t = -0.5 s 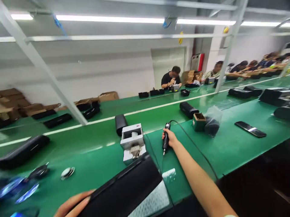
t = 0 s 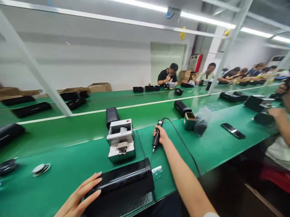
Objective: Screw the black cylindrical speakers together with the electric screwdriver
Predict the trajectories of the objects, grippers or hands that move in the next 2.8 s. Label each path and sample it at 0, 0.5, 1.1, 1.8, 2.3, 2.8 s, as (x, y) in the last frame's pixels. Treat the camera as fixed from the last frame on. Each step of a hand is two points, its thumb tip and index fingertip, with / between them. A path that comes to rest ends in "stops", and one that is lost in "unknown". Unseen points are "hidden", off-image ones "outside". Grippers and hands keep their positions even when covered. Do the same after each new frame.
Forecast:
black electric screwdriver: (157, 135) (176, 125) (100, 118) (98, 131) (76, 142) (49, 157)
black cylindrical speaker: (120, 188) (130, 194) (130, 192) (122, 193) stops
left hand: (90, 199)/(104, 189) outside/(101, 190) outside/(105, 178) outside/(100, 176) outside/(105, 177) outside/(107, 180)
right hand: (156, 123)/(155, 126) (168, 113)/(170, 114) (90, 119)/(97, 122) (95, 124)/(97, 124) unknown

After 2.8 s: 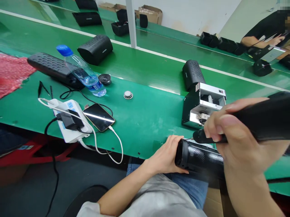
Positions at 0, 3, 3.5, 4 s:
black electric screwdriver: (245, 122) hidden hidden outside
black cylindrical speaker: (205, 160) hidden (210, 163) (210, 164)

